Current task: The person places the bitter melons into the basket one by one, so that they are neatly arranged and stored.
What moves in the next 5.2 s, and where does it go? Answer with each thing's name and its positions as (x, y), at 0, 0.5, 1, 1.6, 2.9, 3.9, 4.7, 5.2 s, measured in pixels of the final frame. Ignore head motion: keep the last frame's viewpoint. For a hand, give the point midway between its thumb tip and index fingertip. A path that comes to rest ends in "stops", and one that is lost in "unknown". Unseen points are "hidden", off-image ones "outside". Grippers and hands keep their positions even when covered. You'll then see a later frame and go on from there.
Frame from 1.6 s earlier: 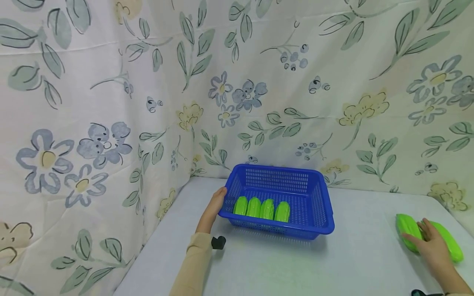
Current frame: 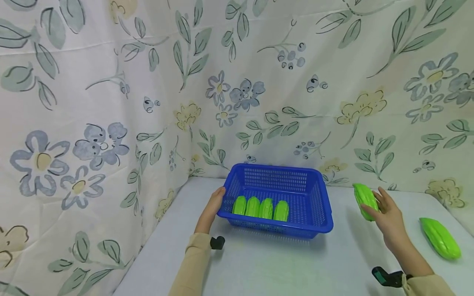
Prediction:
green bitter melon: (366, 201) (354, 195) (339, 189) (323, 183) (301, 195) (298, 204) (297, 206) (294, 210)
right hand: (374, 195) (360, 188) (344, 182) (327, 176) (303, 188) (299, 197) (298, 198) (296, 201)

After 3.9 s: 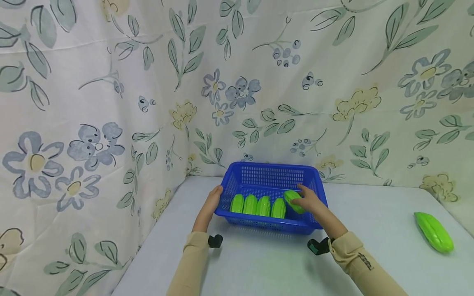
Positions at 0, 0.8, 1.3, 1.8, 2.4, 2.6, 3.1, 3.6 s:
right hand: (296, 194) (295, 195) (293, 198) (293, 198) (298, 195) (301, 193) (311, 190) (331, 193)

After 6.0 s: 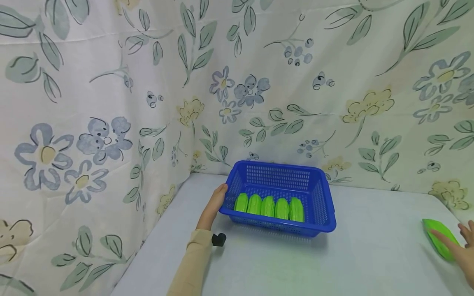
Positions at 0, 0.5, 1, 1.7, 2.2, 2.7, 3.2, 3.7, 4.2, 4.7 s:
green bitter melon: (442, 239) (442, 239) (443, 240) (430, 233) (420, 227) (403, 218) (386, 209) (369, 202) (352, 193) (336, 188)
right hand: (459, 231) (465, 239) (454, 238) unknown

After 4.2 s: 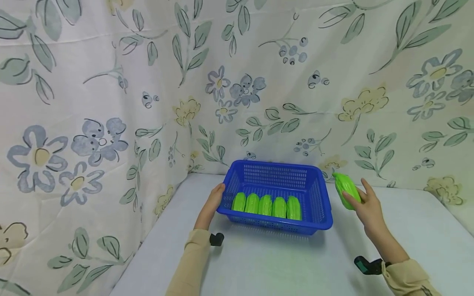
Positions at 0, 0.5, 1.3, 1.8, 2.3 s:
green bitter melon: (347, 191) (331, 186) (311, 186) (305, 188) (308, 192)
right hand: (357, 186) (339, 180) (319, 180) (311, 182) (314, 185)

